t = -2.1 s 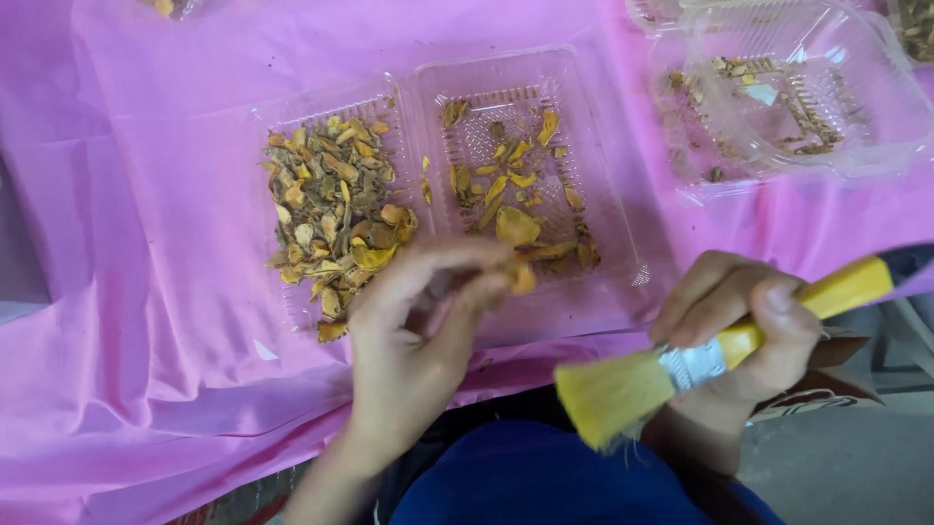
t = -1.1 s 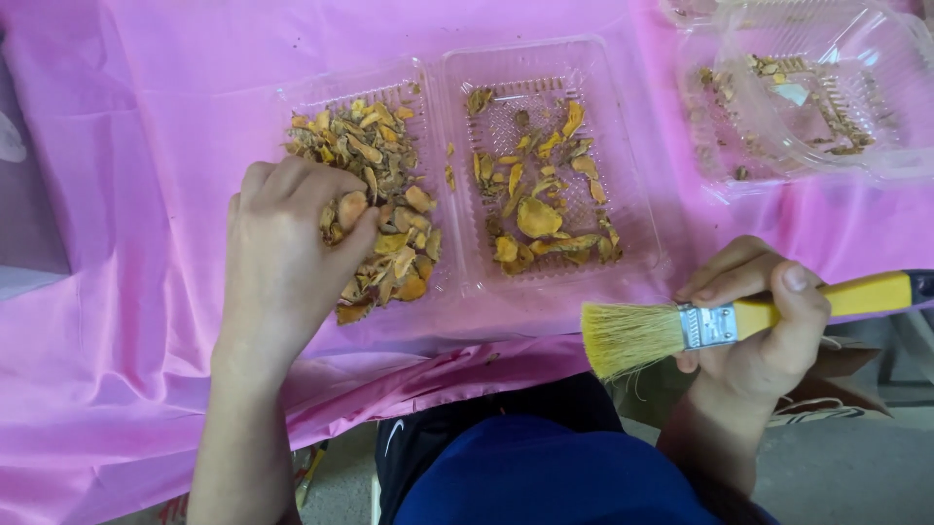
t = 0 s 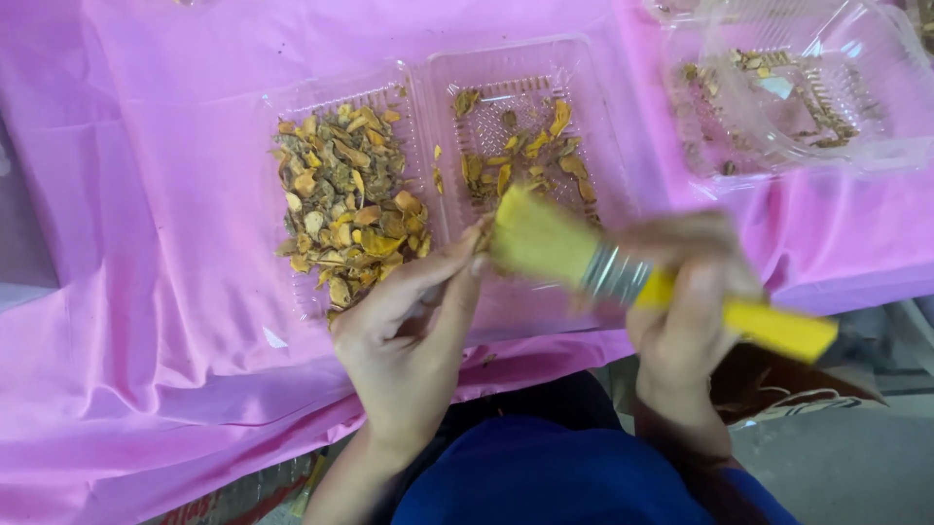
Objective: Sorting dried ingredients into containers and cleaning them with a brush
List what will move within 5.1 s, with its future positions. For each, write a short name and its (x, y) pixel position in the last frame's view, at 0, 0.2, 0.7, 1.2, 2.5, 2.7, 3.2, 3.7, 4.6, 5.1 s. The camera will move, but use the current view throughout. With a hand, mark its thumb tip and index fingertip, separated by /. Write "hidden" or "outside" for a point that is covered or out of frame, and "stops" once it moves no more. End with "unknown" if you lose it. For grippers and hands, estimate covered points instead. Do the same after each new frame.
yellow paintbrush: (657, 287) (694, 260) (707, 298) (725, 294) (758, 338) (754, 337) (740, 336) (716, 320) (715, 325) (710, 356)
long dried orange slice: (486, 238) (486, 265) (532, 315) (537, 322) (567, 215) stops
dried yellow slice: hidden hidden hidden hidden hidden hidden hidden (393, 266) (481, 304) (504, 340)
left hand: (474, 273)/(465, 250) (469, 287)/(466, 258) (507, 309)/(512, 289) (516, 319)/(516, 300) (348, 256)/(337, 245) (388, 286)/(374, 261) (392, 295)/(416, 272) (388, 270)/(379, 268) (462, 320)/(466, 303) (485, 324)/(434, 257)
right hand: (690, 294)/(601, 285) (736, 256)/(666, 244) (738, 262)/(652, 272) (767, 277)/(676, 306) (786, 291)/(715, 328) (782, 290)/(713, 324) (764, 287)/(695, 323) (743, 277)/(672, 307) (768, 309)/(689, 306) (758, 327)/(674, 327)

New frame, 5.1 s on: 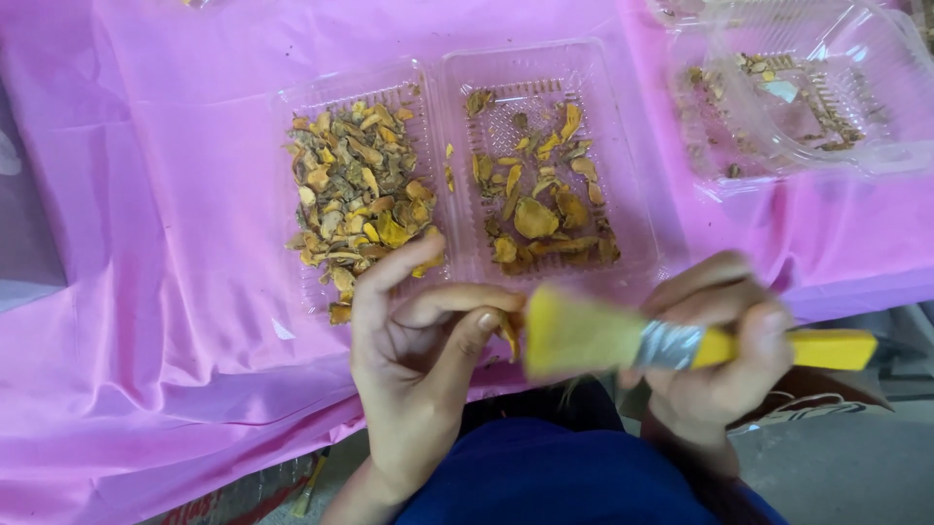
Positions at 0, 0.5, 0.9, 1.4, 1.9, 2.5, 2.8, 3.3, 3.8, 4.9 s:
yellow paintbrush: (712, 347) (773, 382) (774, 360) (750, 354) (669, 312) (676, 347) (729, 326) (842, 307) (796, 287) (715, 310)
dried yellow slice: (508, 332) (474, 223) (527, 181) stops
thin dried orange slice: hidden hidden hidden hidden (504, 249) (528, 247) (548, 293) (557, 256) (568, 216) (568, 216)
left hand: (489, 314)/(439, 248) (442, 215)/(451, 208) (320, 195)/(327, 167) (340, 194)/(356, 182) (494, 274)/(468, 256) (499, 282)/(475, 268) (528, 290)/(506, 259) (510, 199)/(520, 161) (376, 253)/(374, 220) (512, 285)/(506, 278)
right hand: (759, 318)/(677, 319) (826, 353)/(741, 366) (828, 325)/(744, 341) (785, 315)/(705, 330) (739, 297)/(679, 279) (742, 317)/(689, 303) (800, 285)/(715, 291) (914, 272)/(817, 285) (848, 250)/(767, 270) (751, 302)/(691, 297)

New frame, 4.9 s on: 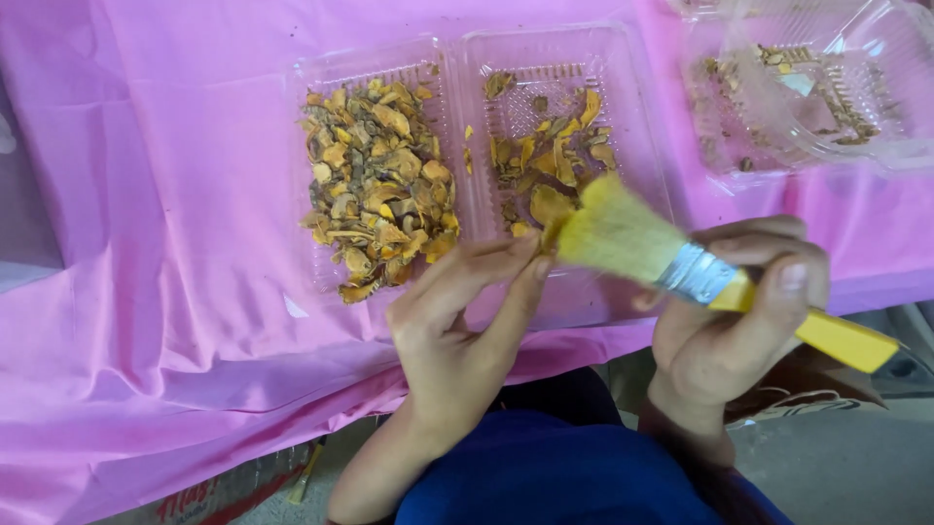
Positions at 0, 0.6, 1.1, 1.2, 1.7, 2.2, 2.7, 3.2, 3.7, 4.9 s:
yellow paintbrush: (738, 295) (725, 319) (777, 334) (781, 310) (817, 310) (783, 303) (758, 302) (739, 283) (695, 294) (876, 298)
curved dried yellow slice: (552, 233) (548, 282) (556, 269) (578, 286) (599, 180) stops
dried yellow slice: hidden hidden hidden hidden hidden hidden (398, 208) (527, 250) (553, 251) (608, 149)
left hand: (536, 266)/(531, 258) (545, 291)/(549, 273) (571, 289)/(568, 283) (556, 289)/(585, 269) (414, 206)/(392, 153) (389, 248)/(396, 231) (392, 212)/(387, 200) (508, 255)/(506, 242) (524, 263)/(525, 247) (494, 175)/(525, 138)
right hand: (777, 286)/(712, 283) (787, 276)/(717, 286) (829, 296)/(765, 311) (822, 301)/(755, 313) (866, 272)/(789, 289) (820, 263)/(746, 284) (786, 258)/(715, 283) (756, 261)/(691, 252) (742, 265)/(669, 259) outside/(844, 271)

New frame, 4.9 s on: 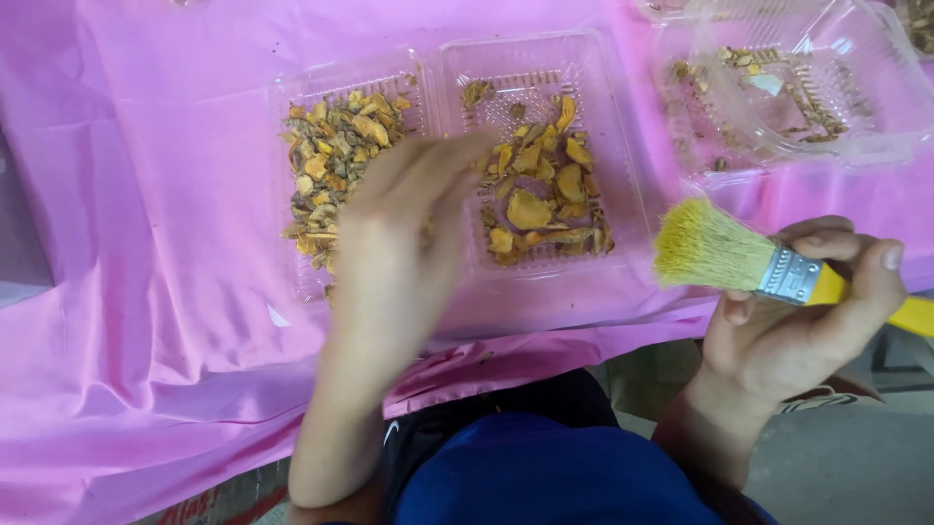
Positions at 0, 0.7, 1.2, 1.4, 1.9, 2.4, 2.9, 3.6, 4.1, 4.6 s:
yellow paintbrush: (827, 286) (755, 282) (627, 304) (578, 344) (597, 348) (644, 317) (625, 339) (728, 292) (648, 276) (579, 291)
dried yellow slice: hidden hidden (433, 245) (431, 250) (439, 245) (454, 301) (453, 277) (508, 123) stops
dried orange slice: hidden hidden hidden hidden hidden hidden hidden hidden (398, 178) (430, 208)
left hand: (457, 179)/(485, 143) (409, 267)/(416, 239) (424, 248)/(425, 241) (430, 261)/(432, 245) (433, 260)/(429, 246) (439, 293)/(417, 247) (443, 262)/(430, 254) (410, 199)/(414, 180) (375, 190)/(379, 185) (417, 229)/(413, 217)
right hand: (883, 255)/(798, 261) (802, 242)/(727, 262) (676, 280)/(621, 279) (619, 315)/(563, 299) (621, 392)/(571, 313) (699, 321)/(594, 309) (686, 312)/(587, 329) (803, 270)/(700, 270) (700, 249)/(620, 250) (615, 286)/(560, 245)

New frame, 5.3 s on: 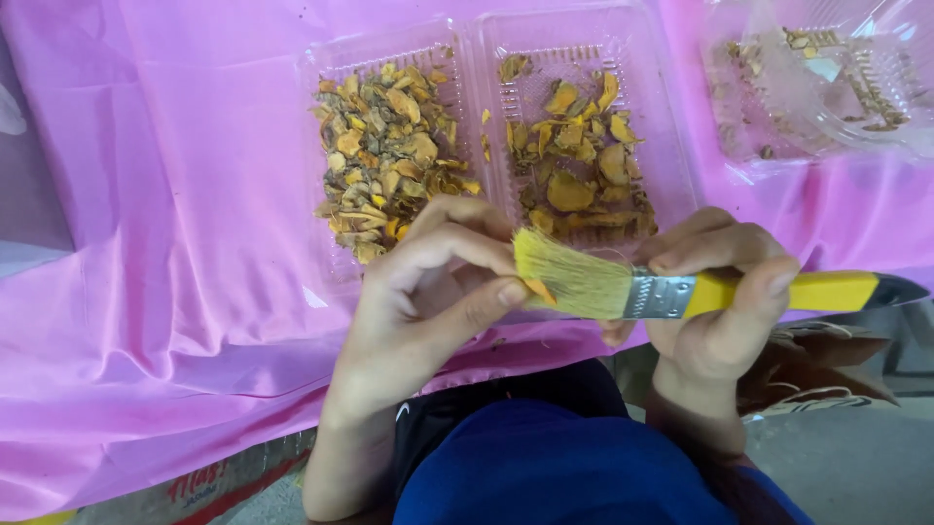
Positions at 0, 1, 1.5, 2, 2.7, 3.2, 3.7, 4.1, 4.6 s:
yellow paintbrush: (708, 293) (788, 280) (638, 277) (682, 231) (716, 206) (718, 279) (892, 255) (863, 249) (693, 247)
dried orange slice: (539, 289) (578, 167) hidden hidden hidden hidden hidden hidden hidden
small dried yellow slice: hidden (432, 187) (465, 178) (479, 212) (494, 237) (501, 231) (556, 169) hidden hidden
left hand: (517, 291)/(520, 272) (436, 197)/(436, 187) (449, 215)/(451, 194) (461, 228)/(470, 211) (476, 249)/(486, 239) (491, 278)/(493, 256) (545, 202)/(550, 191) (378, 142)/(414, 139) (429, 217)/(417, 201)
right hand: (791, 260)/(680, 255) (866, 256)/(757, 254) (669, 255)/(610, 236) (726, 207)/(644, 201) (771, 168)/(683, 180) (778, 262)/(690, 240) outside/(839, 205) (929, 211)/(820, 204) (725, 203)/(655, 212)

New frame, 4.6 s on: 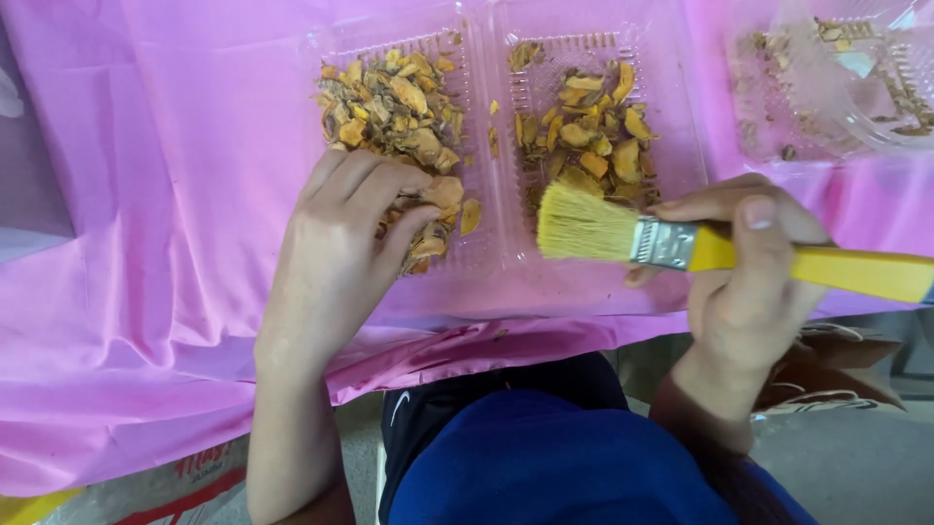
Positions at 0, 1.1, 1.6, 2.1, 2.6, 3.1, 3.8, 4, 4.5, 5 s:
yellow paintbrush: (715, 249) (657, 263) (718, 258) (751, 382) (790, 377) (826, 383) (816, 343) (793, 337) (668, 287) (709, 228)
broad dried orange slice: (442, 193) (468, 206) (508, 238) (524, 345) (531, 379) (570, 272) (576, 142) (576, 142) (576, 142) hidden
flat dried orange slice: hidden hidden hidden hidden hidden hidden hidden hidden (464, 203) (496, 266)
left hand: (439, 210)/(427, 192) (463, 223)/(464, 208) (500, 258)/(493, 231) (533, 345)/(530, 326) (543, 364)/(543, 345) (554, 252)/(565, 241) (403, 183)/(394, 139) (396, 175)/(386, 157) (439, 220)/(440, 214) (463, 277)/(463, 266)
right hand: (754, 205)/(676, 211) (678, 230)/(626, 222) (742, 269)/(689, 241) (807, 339)/(699, 353) (826, 356)/(736, 353) (733, 376)/(841, 369) (856, 305)/(765, 318) (829, 300)/(746, 309) (676, 282)/(634, 252) (710, 217)/(672, 195)

